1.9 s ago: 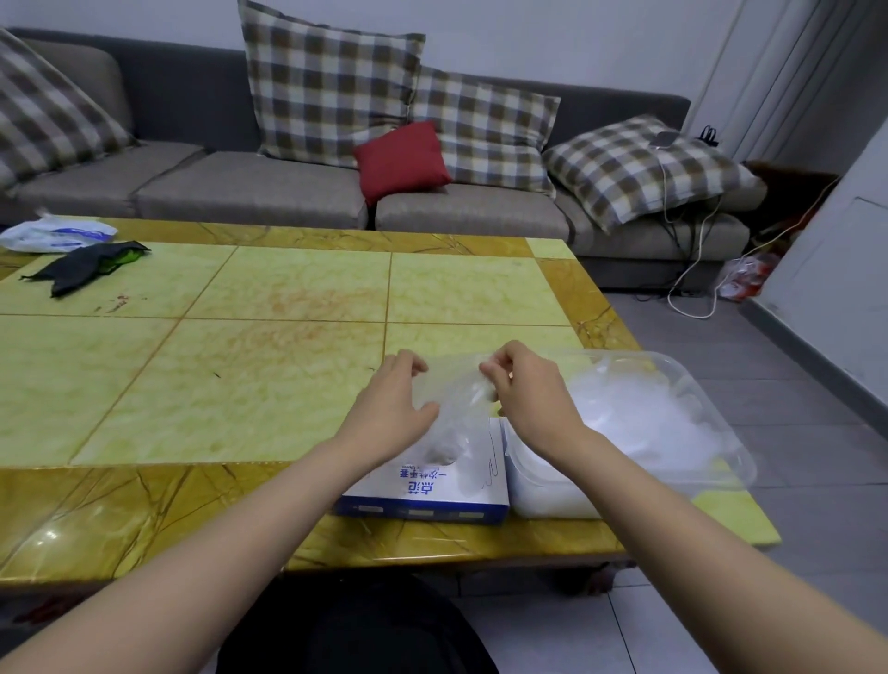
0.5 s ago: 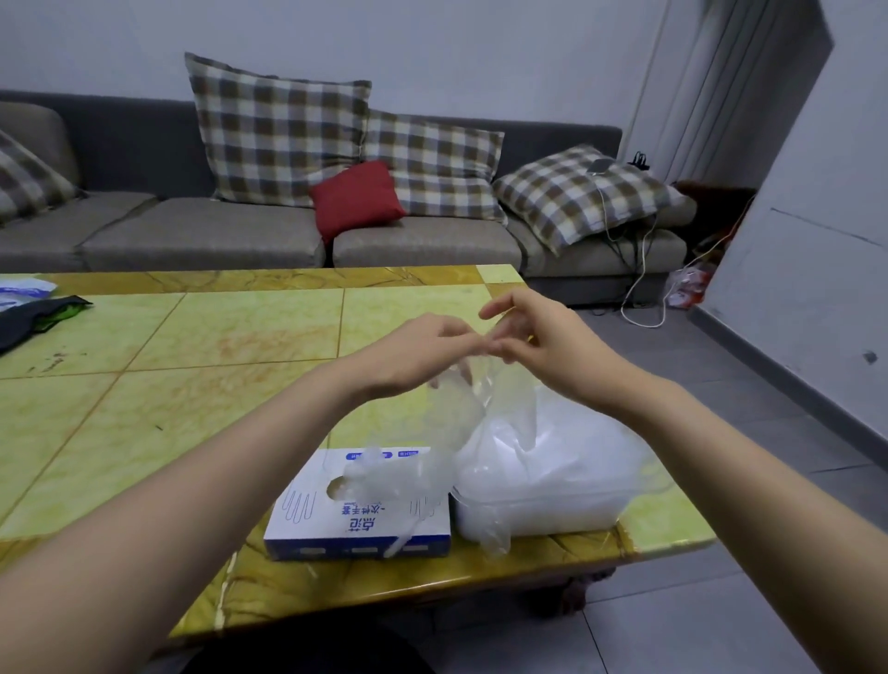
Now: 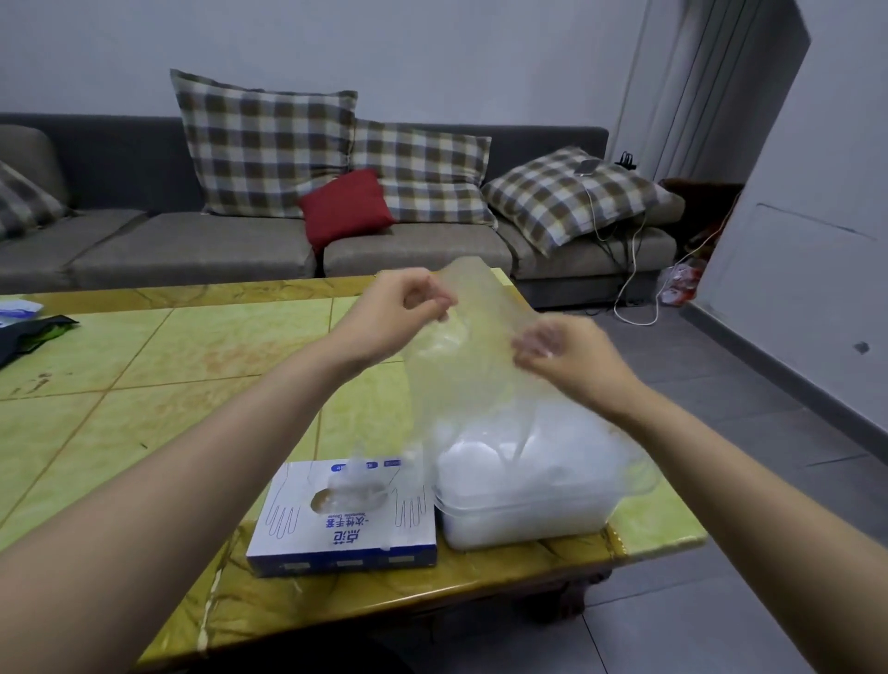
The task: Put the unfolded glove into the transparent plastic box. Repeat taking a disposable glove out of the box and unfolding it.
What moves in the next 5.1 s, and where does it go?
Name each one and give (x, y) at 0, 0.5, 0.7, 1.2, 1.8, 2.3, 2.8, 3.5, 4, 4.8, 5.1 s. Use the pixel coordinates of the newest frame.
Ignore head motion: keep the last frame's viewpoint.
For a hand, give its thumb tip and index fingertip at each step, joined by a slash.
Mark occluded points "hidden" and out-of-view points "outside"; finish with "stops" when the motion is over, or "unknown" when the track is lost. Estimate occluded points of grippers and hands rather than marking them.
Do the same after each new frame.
clear disposable glove: (479, 368) (521, 401) (517, 425) (522, 455) (523, 459) hidden hidden hidden hidden hidden hidden
clear disposable glove: hidden hidden hidden hidden hidden hidden (352, 493) (394, 459) (421, 425) (461, 399) (499, 374)
left hand: (448, 300)/(457, 304) (452, 419)/(463, 424) (443, 398)/(475, 411) (496, 489)/(509, 457) (484, 489)/(498, 449) (361, 432)/(371, 418) (351, 504)/(352, 464) (323, 466)/(351, 428) (443, 430)/(432, 392) (424, 356)/(422, 345) (442, 321)/(449, 319)
right hand: (510, 355)/(511, 349) (568, 421)/(540, 423) (547, 447)/(523, 431) (548, 471)/(516, 441) (546, 473)/(524, 445) (395, 445)/(376, 417) (378, 471)/(367, 467) (435, 385)/(423, 390) (427, 346)/(422, 360) (479, 350)/(477, 363) (549, 321)/(529, 321)

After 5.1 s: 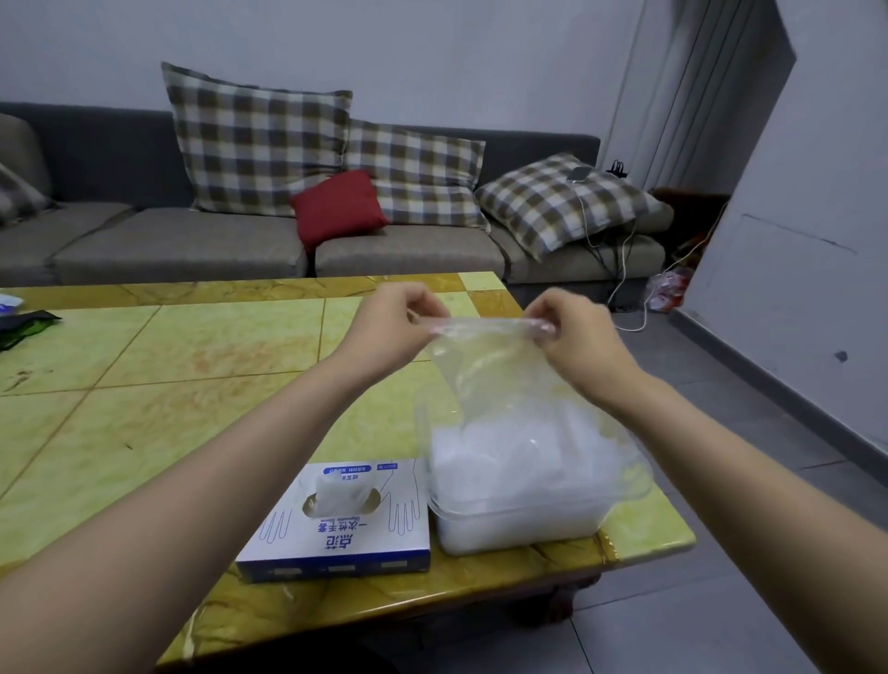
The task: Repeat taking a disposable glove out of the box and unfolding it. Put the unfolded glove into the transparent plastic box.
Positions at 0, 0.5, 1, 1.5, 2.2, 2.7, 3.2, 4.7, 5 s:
clear disposable glove: (497, 378) (508, 402) (513, 439) (512, 470) hidden hidden hidden hidden hidden
clear disposable glove: (340, 496) (340, 496) (340, 496) (340, 496) (340, 496) (326, 503) (339, 473) (451, 402) (473, 428)
left hand: (440, 324)/(448, 322) (449, 411)/(463, 419) (487, 438)/(495, 402) (456, 494)/(488, 455) (388, 406)/(405, 395) (324, 497)/(337, 478) (326, 513)/(333, 482) (375, 387)/(382, 387) (441, 388)/(443, 380)
right hand: (546, 326)/(527, 325) (563, 413)/(531, 419) (519, 411)/(494, 392) (556, 473)/(516, 453) (463, 403)/(431, 383) (336, 508)/(344, 502) (382, 441)/(370, 442) (489, 372)/(492, 378) (483, 404)/(490, 372)

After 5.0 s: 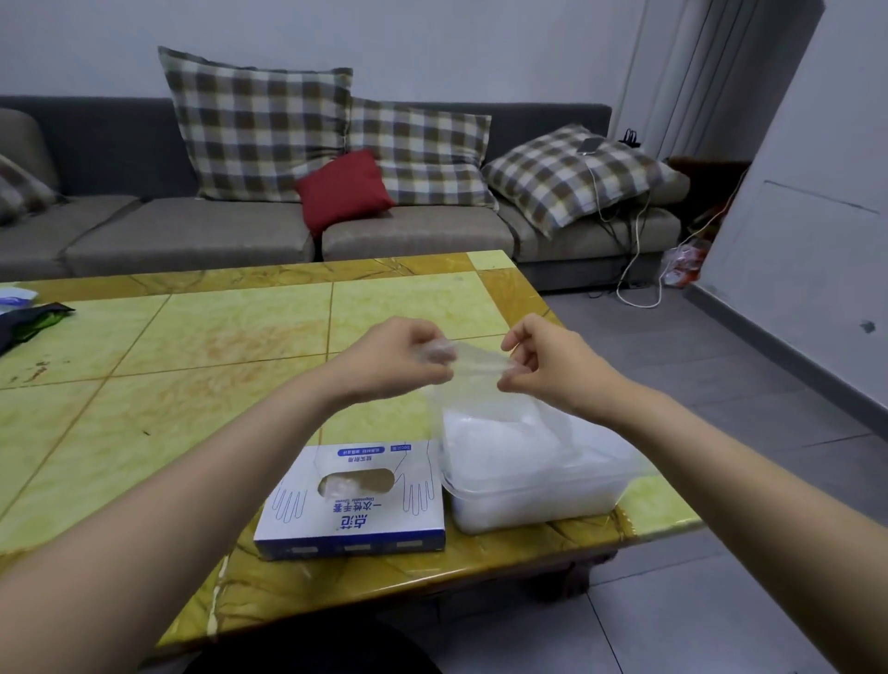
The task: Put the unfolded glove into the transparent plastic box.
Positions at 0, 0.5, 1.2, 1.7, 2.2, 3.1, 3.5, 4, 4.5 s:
clear disposable glove: (486, 406) (503, 403) (531, 419) (535, 441) (530, 446) hidden hidden hidden hidden
left hand: (452, 367)/(454, 359) (486, 364)/(491, 362) (475, 412)/(496, 426) (504, 470)/(505, 428) (483, 479)/(503, 441) (333, 527)/(350, 461) (334, 525)/(352, 460) (337, 526)/(352, 459) (339, 532)/(351, 460)
right hand: (495, 382)/(502, 349) (515, 380)/(514, 365) (585, 425)/(543, 422) (558, 439)/(542, 417) (572, 441)/(541, 436) (339, 494)/(340, 496) (340, 489)/(337, 481) (365, 483)/(371, 484) (372, 469)/(365, 475)

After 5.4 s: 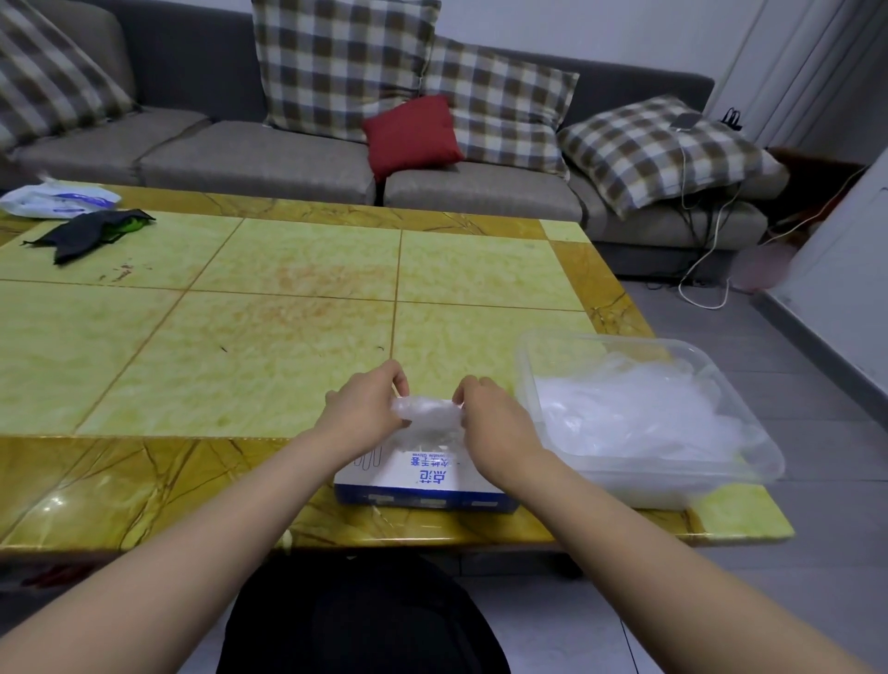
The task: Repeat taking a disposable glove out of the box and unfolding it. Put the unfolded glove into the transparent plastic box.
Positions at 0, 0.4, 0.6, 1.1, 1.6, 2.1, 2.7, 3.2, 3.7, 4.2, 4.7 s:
clear disposable glove: (427, 417) (427, 416) (436, 415) (460, 395) (470, 382) (484, 391) (554, 343) (540, 319) (549, 333) (610, 357) (701, 273)
white and blue cardboard glove box: (423, 463) (423, 463) (433, 467) (435, 466) (448, 448) stops
left hand: (410, 412)/(405, 394) (420, 413)/(400, 416) (404, 433)/(399, 421) (409, 437)/(393, 429) (446, 399)/(454, 342) (447, 436)/(422, 450) (488, 363)/(468, 337) (528, 275)/(523, 288) (498, 292)/(495, 288) (577, 319)/(590, 261) (642, 214)/(670, 220)
right hand: (480, 418)/(460, 395) (464, 415)/(453, 391) (493, 383)/(471, 384) (524, 359)/(499, 353) (524, 367)/(507, 350) (571, 363)/(544, 357) (629, 297)/(619, 293) (560, 322)/(607, 280) (607, 321)/(613, 330) (663, 302)/(662, 321) (791, 226)/(763, 215)

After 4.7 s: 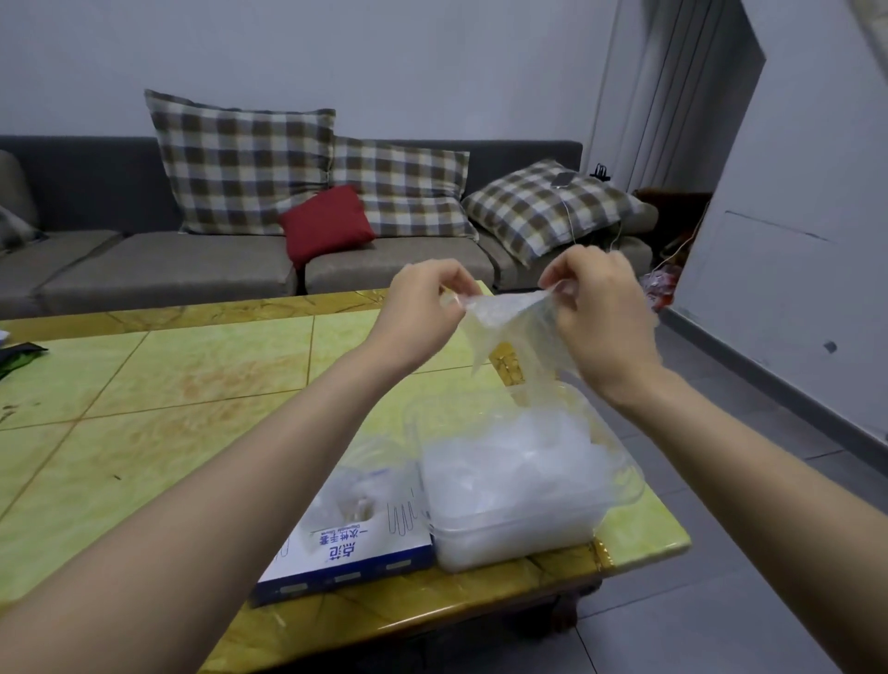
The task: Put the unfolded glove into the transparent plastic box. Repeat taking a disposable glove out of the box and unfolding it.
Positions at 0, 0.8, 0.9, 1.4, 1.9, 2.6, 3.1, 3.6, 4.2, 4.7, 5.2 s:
clear disposable glove: (516, 333) (503, 437) (511, 447) (504, 479) hidden hidden hidden hidden hidden hidden hidden
clear disposable glove: (358, 486) (358, 486) (358, 486) (358, 486) (352, 496) (343, 510) (362, 469) (401, 426) (415, 398) (443, 396) (451, 463)
left hand: (459, 293)/(480, 295) (459, 410)/(473, 407) (488, 460)/(491, 426) (449, 517)/(485, 468) (446, 401)/(458, 377) (333, 523)/(329, 497) (332, 526)/(330, 495) (413, 440)/(386, 367) (433, 422)/(443, 403) (395, 434)/(382, 417) (445, 397)/(452, 390)
right hand: (572, 285)/(548, 281) (509, 429)/(498, 405) (513, 462)/(496, 420) (538, 507)/(506, 463) (474, 401)/(465, 377) (372, 510)/(368, 489) (401, 414)/(406, 419) (445, 386)/(416, 381) (417, 401)/(426, 387) (480, 371)/(506, 392) (459, 424)/(463, 404)

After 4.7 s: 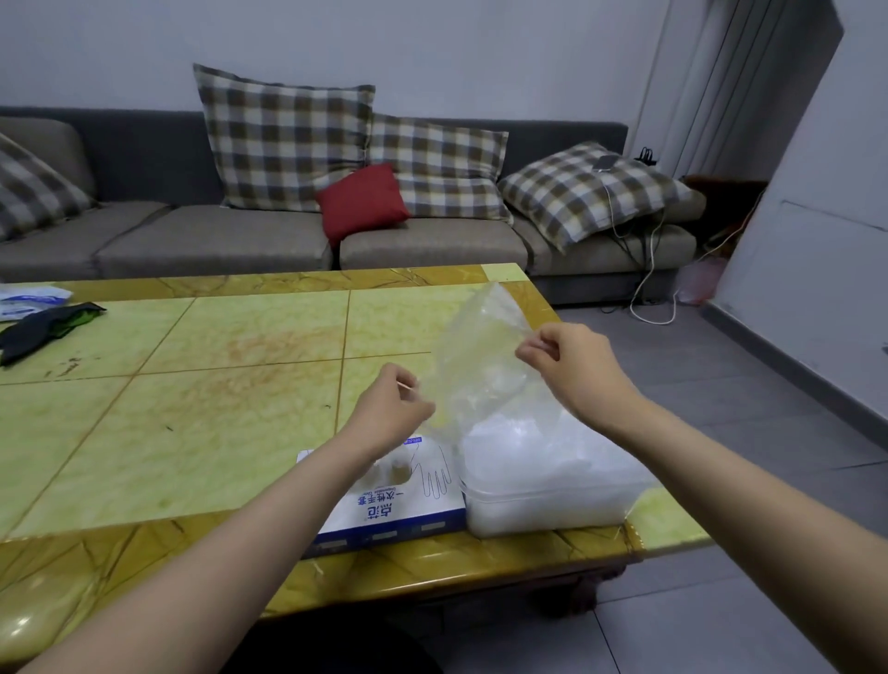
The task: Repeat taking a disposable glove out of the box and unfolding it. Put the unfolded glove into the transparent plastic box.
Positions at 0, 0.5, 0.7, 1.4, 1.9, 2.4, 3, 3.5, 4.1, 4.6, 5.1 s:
clear disposable glove: (483, 368) (492, 433) (503, 419) (540, 418) (543, 442) (540, 457) hidden hidden hidden hidden hidden
clear disposable glove: hidden hidden (370, 462) (370, 462) (370, 462) (370, 462) (370, 462) (355, 443) (428, 402) (464, 370) (504, 371)
left hand: (433, 402)/(421, 385) (487, 368)/(494, 362) (482, 346)/(487, 342) (493, 450)/(498, 434) (513, 475)/(537, 437) (495, 489)/(526, 448) (390, 440)/(379, 420) (349, 474)/(347, 461) (438, 403)/(419, 330) (439, 355)/(444, 363) (484, 417)/(481, 369)
right hand: (523, 344)/(551, 365) (500, 395)/(505, 376) (522, 401)/(527, 380) (556, 454)/(555, 437) (576, 459)/(537, 413) (574, 470)/(546, 436) (403, 426)/(390, 381) (410, 409)/(395, 411) (449, 352)/(451, 353) (474, 359)/(501, 336) (523, 362)/(519, 377)

